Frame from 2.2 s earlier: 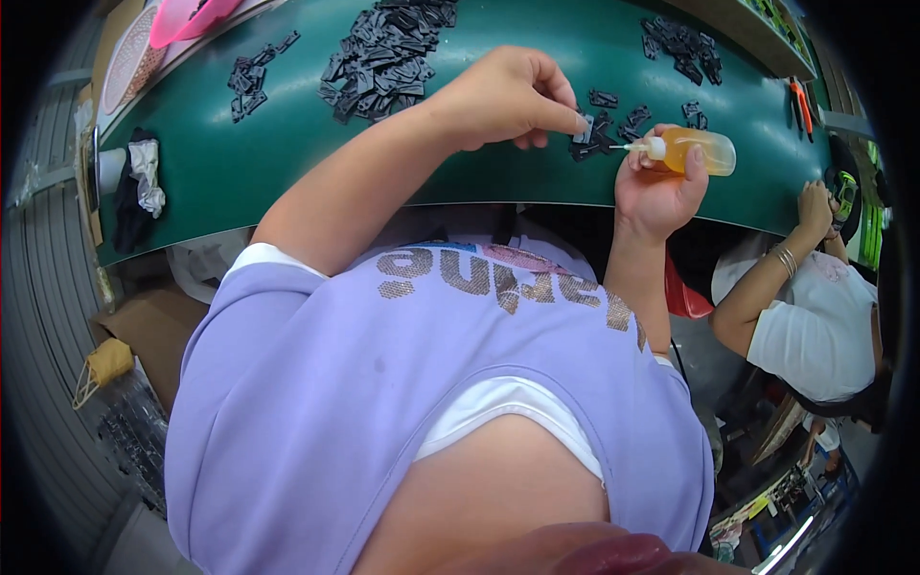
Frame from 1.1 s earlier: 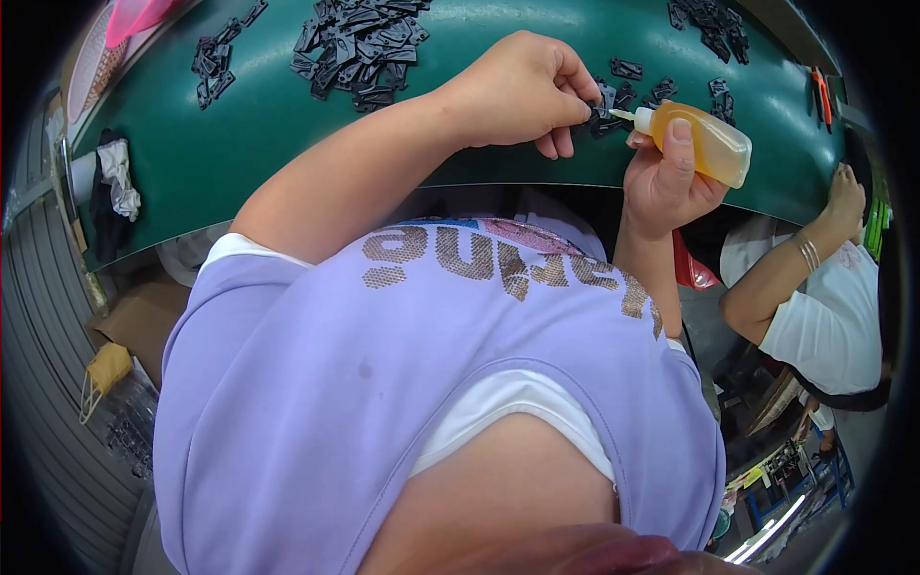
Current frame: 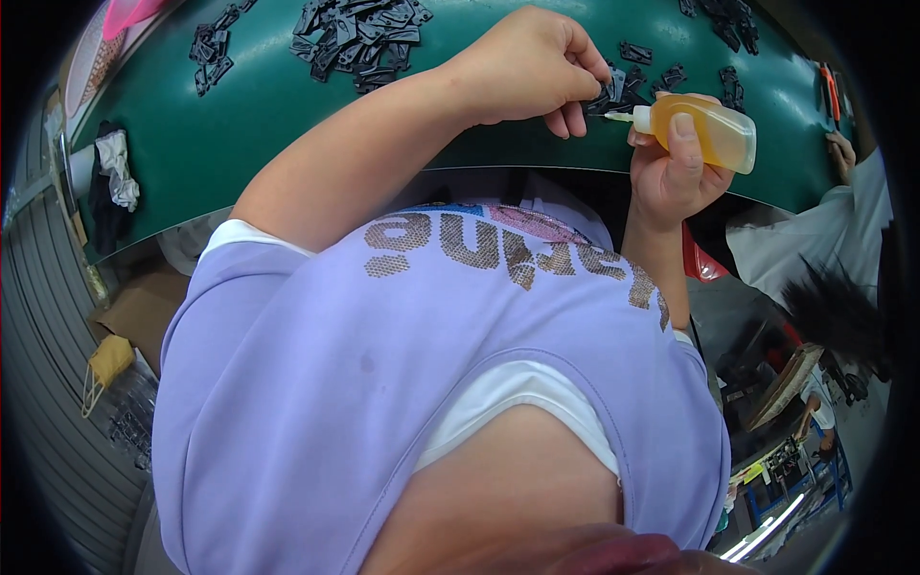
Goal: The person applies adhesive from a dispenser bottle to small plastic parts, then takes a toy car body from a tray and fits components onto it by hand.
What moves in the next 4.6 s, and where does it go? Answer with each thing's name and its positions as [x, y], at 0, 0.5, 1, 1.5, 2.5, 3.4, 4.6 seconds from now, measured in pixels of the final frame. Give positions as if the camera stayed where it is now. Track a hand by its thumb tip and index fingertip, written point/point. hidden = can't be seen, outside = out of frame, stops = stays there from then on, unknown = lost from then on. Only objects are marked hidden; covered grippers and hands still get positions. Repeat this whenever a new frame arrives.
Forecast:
amber glue bottle: [700, 132] [698, 134] [739, 135] [732, 129] [728, 124] [730, 122] [713, 127]
small black plastic part: hidden hidden hidden hidden outside [535, 86] [597, 99]
left hand: [597, 84]/[600, 90] [598, 87]/[600, 91] [600, 80]/[599, 75] [581, 16]/outside [551, 23]/[537, 29] [512, 101]/[501, 94] [592, 99]/[593, 85]
right hand: [681, 120]/[689, 107] [676, 119]/[684, 107] [735, 125]/[722, 109] [743, 128]/[724, 101] [734, 126]/[718, 97] [736, 125]/[724, 100] [688, 110]/[699, 100]

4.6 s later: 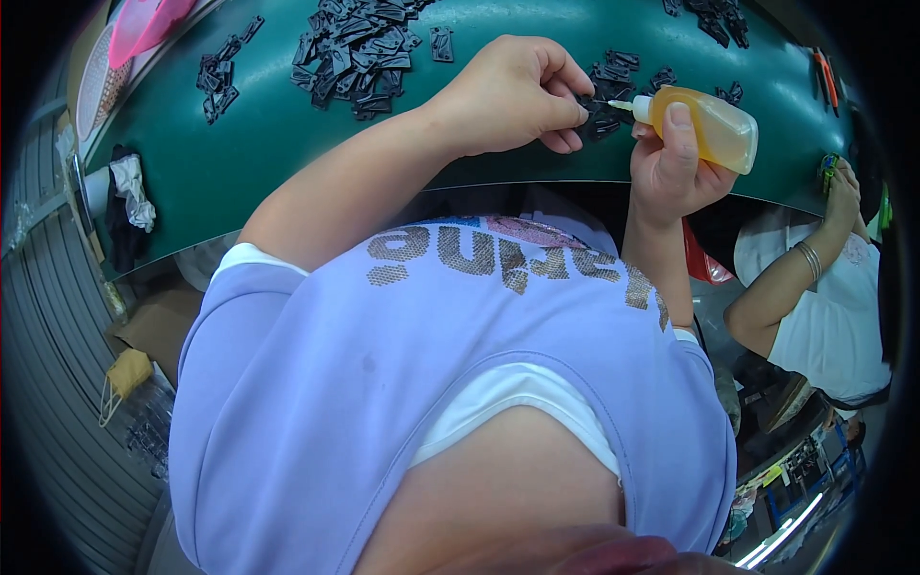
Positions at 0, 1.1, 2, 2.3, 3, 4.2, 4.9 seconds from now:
amber glue bottle: [701, 128] [711, 131] [681, 126] [752, 146] [754, 211] [661, 126] [286, 142]
black and white rag bundle: [128, 201] [128, 201] [128, 201] [128, 201] [128, 201] [131, 192] [231, 184]
small heap of black plastic parts: [614, 86] [614, 86] [614, 86] [614, 86] [664, 100] [707, 109] [707, 109]
left hand: [582, 110]/[584, 96] [583, 107]/[582, 94] [580, 104]/[580, 92] [580, 102]/[582, 87] [649, 138]/[659, 59] [149, 198]/[147, 194] [274, 202]/[271, 181]
right hand: [675, 113]/[686, 102] [694, 122]/[703, 113] [659, 119]/[669, 105] [760, 148]/[740, 125] [756, 212]/[739, 188] [667, 133]/[637, 100] [293, 149]/[294, 123]

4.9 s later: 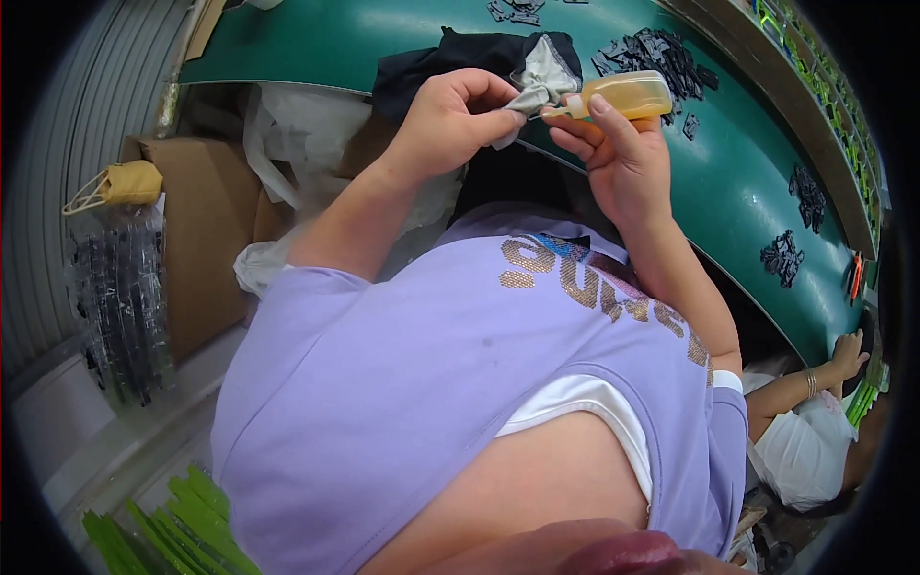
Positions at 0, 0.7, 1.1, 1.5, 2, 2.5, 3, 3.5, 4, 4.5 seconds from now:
amber glue bottle: [624, 96] [609, 97] [623, 95] [602, 101] [630, 101] [559, 40] outside outside stops
black and white rag bundle: [503, 72] [504, 68] [499, 59] [492, 66] outside outside stops
green toy car body: hidden hidden hidden hidden hidden hidden [785, 32] [785, 32] [751, 4] hidden
left hand: [521, 118]/[523, 102] [515, 113]/[511, 112] [513, 103]/[512, 94] [511, 114]/[505, 108] outside [560, 65]/[559, 30] outside [725, 289]/[731, 285] [722, 281]/[725, 279] [727, 276]/[738, 267]
right hand: [601, 102]/[598, 87] [589, 93]/[586, 85] [603, 89]/[597, 85] [586, 94]/[575, 90] [637, 93]/[608, 99] [628, 112]/[603, 148] [724, 186]/[713, 195] [781, 46]/[786, 39] [751, 32]/[755, 29] [795, 36]/[793, 45]

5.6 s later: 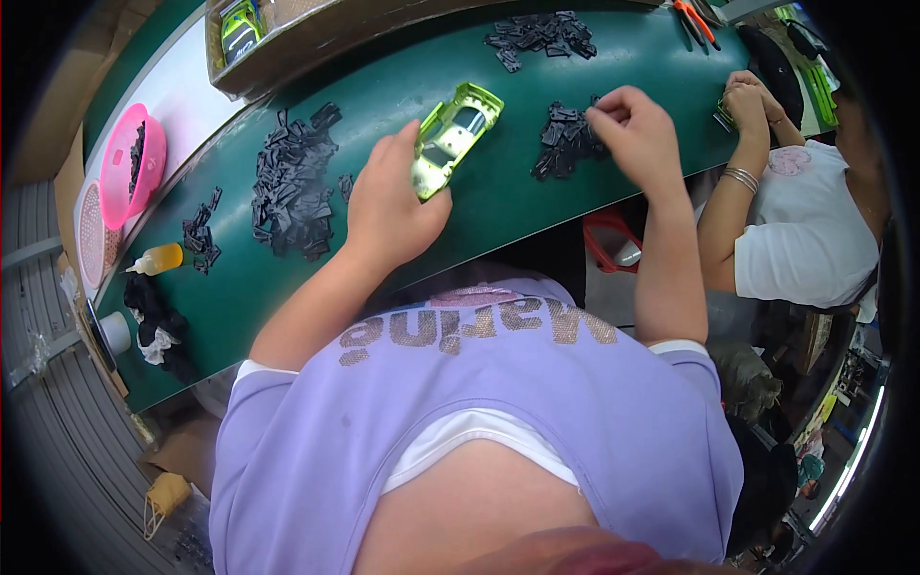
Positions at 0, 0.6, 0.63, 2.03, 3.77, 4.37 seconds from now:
green toy car body: [453, 138] [477, 171] [473, 171] [465, 188] [443, 200] [440, 198]
small black plastic insert: hidden hidden hidden [559, 120] [455, 176] [455, 172]
left hand: [438, 188]/[415, 121] [458, 138]/[467, 104] [447, 139]/[452, 112] [429, 180]/[432, 167] [439, 182]/[441, 168] [441, 177]/[439, 165]
right hand: [585, 116]/[595, 113] [592, 100]/[598, 97] [581, 99]/[586, 93] [556, 126]/[558, 110] [478, 173]/[473, 168] [472, 169]/[470, 165]

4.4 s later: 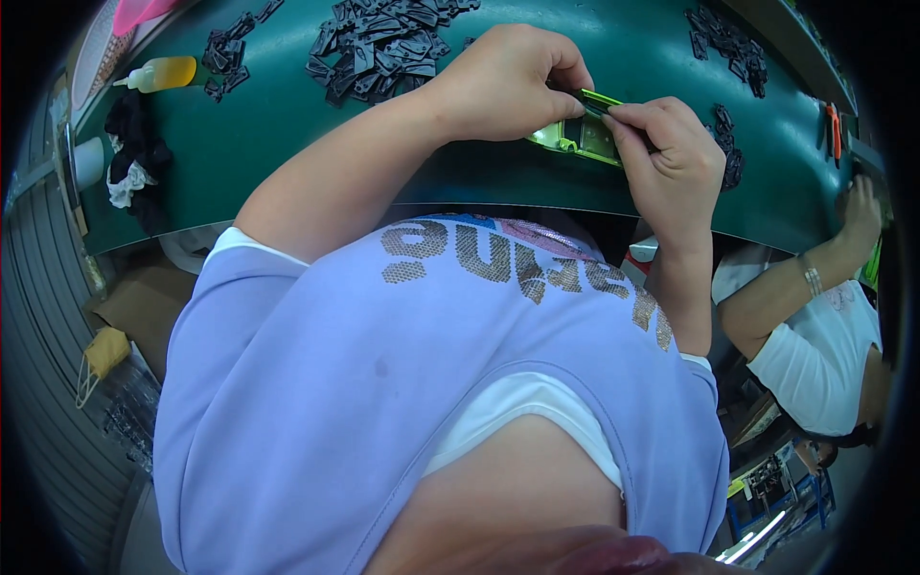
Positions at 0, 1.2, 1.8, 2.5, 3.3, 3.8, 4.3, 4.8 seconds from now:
green toy car body: [578, 128] [595, 140] [615, 136] [611, 133] [612, 125] [600, 124] stops
small black plastic insert: hidden hidden hidden hidden [688, 121] [597, 132] [591, 134] hidden
left hand: [572, 102]/[575, 89] [580, 104]/[572, 97] [588, 153]/[607, 98] [585, 151]/[609, 92] [574, 130]/[618, 79] [578, 131]/[623, 89] [575, 136]/[624, 92] [576, 140]/[622, 93]
right hand: [619, 118]/[621, 113] [614, 117]/[624, 115] outside [653, 6]/[653, 1] [698, 129]/[694, 99] [621, 144]/[622, 134] [618, 151]/[617, 144] [625, 152]/[614, 144]

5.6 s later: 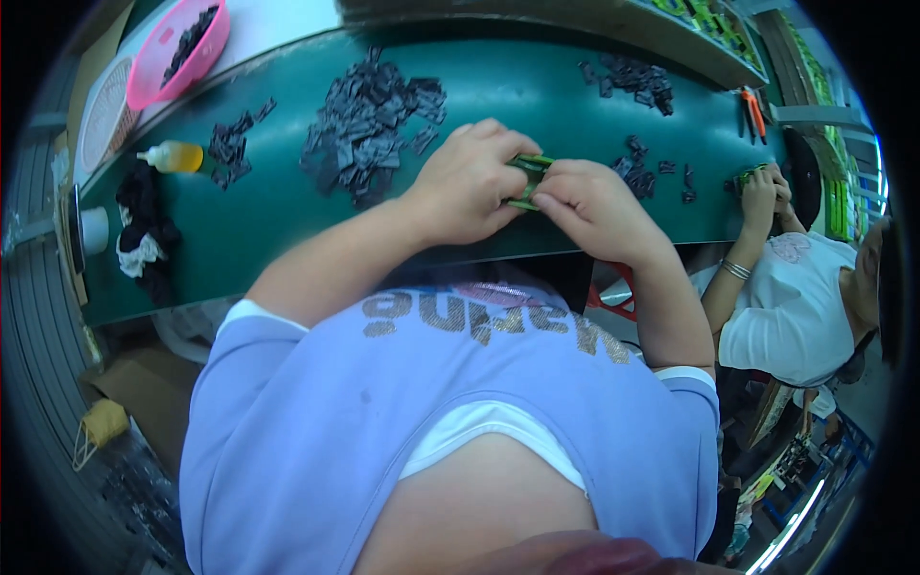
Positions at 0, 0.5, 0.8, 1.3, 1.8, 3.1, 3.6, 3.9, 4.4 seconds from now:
green toy car body: [529, 183] [527, 184] [510, 177] [510, 172] [506, 172] [510, 183] stops
left hand: [518, 206]/[508, 196] [517, 207]/[513, 198] [508, 204]/[503, 192] [508, 202]/[507, 189] [499, 204]/[498, 192] [495, 211]/[506, 198] stops
right hand: [542, 209]/[543, 205] [549, 204]/[545, 207] [533, 200]/[528, 203] [538, 200]/[532, 201] [515, 211]/[522, 205] [515, 225]/[525, 213] stops

